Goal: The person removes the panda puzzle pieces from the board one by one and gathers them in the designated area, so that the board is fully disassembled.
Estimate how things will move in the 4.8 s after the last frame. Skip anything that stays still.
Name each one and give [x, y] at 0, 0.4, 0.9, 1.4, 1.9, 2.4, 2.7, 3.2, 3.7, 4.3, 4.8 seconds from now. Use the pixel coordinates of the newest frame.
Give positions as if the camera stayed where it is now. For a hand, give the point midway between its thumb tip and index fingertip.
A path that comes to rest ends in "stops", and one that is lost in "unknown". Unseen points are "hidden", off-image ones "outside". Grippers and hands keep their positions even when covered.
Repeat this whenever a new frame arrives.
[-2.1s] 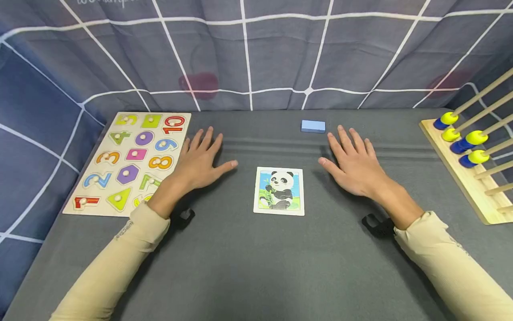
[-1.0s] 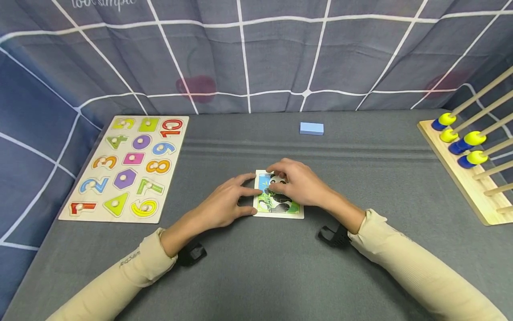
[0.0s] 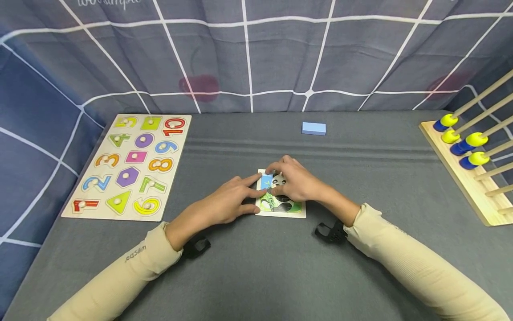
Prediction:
blue sky corner puzzle piece: [267, 181] [267, 181] [267, 180] [267, 180] [267, 179] [268, 179] [267, 179] [269, 178] [286, 177] [302, 184] [319, 182]
right hand: [267, 184] [267, 187] [266, 184] [266, 180] [267, 179] [268, 177] [268, 176] [270, 175] [288, 174] [305, 181] [319, 181]

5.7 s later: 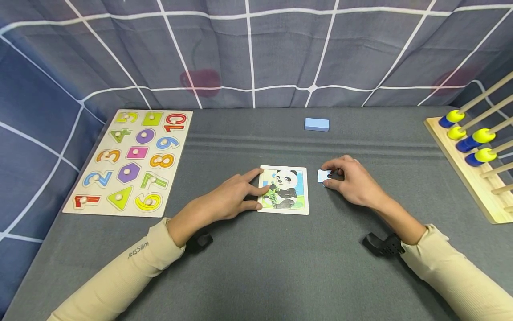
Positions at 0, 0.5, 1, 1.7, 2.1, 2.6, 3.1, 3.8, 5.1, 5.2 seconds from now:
right hand: [323, 176] [322, 175] [313, 174] [275, 180] [274, 181] [273, 183] [274, 182] [283, 177] [287, 173] [289, 172]

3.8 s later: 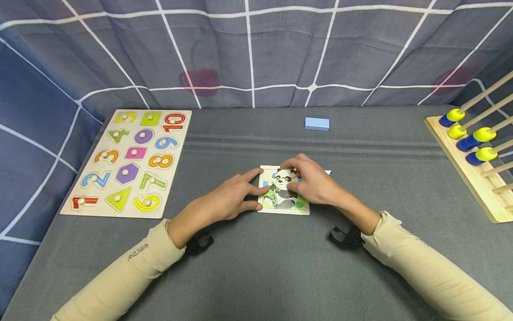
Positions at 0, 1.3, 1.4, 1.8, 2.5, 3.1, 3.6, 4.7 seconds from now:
panda face puzzle piece: [284, 176] [285, 175] [287, 175] [304, 172] [339, 176] [341, 178] stops
right hand: [283, 178] [287, 173] [289, 172] [308, 171] [342, 173] [344, 177] [344, 176] [332, 176]

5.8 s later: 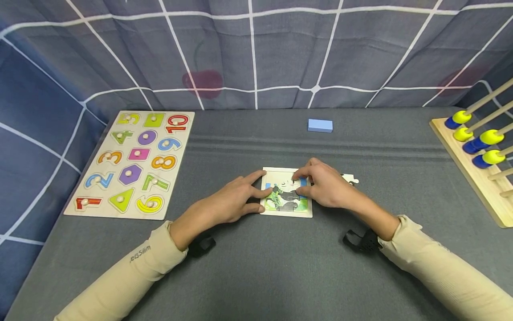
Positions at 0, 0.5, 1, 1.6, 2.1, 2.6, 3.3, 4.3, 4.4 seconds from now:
panda ear and sky corner puzzle piece: [301, 181] [301, 180] [301, 177] [301, 177] [309, 176] [342, 180] [367, 180] stops
right hand: [294, 186] [293, 188] [298, 176] [300, 177] [308, 175] [340, 177] [367, 176] [368, 179] [367, 180]

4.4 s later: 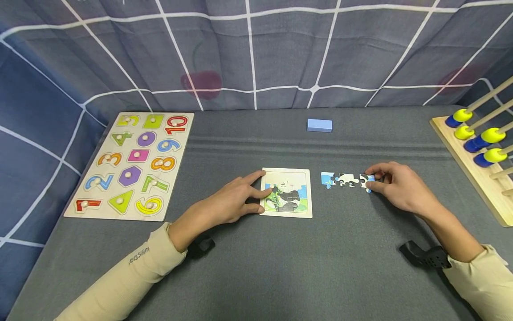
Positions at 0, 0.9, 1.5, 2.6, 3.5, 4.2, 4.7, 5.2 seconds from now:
right hand: [367, 179] [368, 177] [343, 177] [277, 193] stops

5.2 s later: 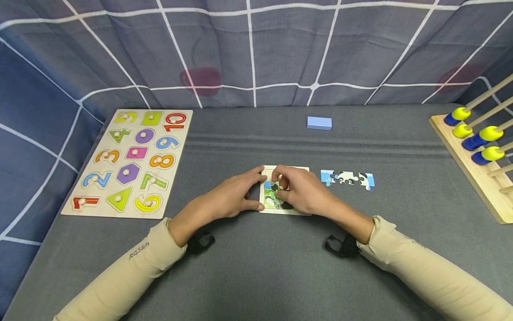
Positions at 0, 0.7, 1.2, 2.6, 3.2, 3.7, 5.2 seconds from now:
bamboo leaves and sky edge puzzle piece: [271, 189] [271, 189] [273, 187] [330, 196] [329, 196] [329, 196] hidden
right hand: [273, 190] [277, 189] [278, 187] [335, 198] [332, 198] [333, 199] [285, 195]

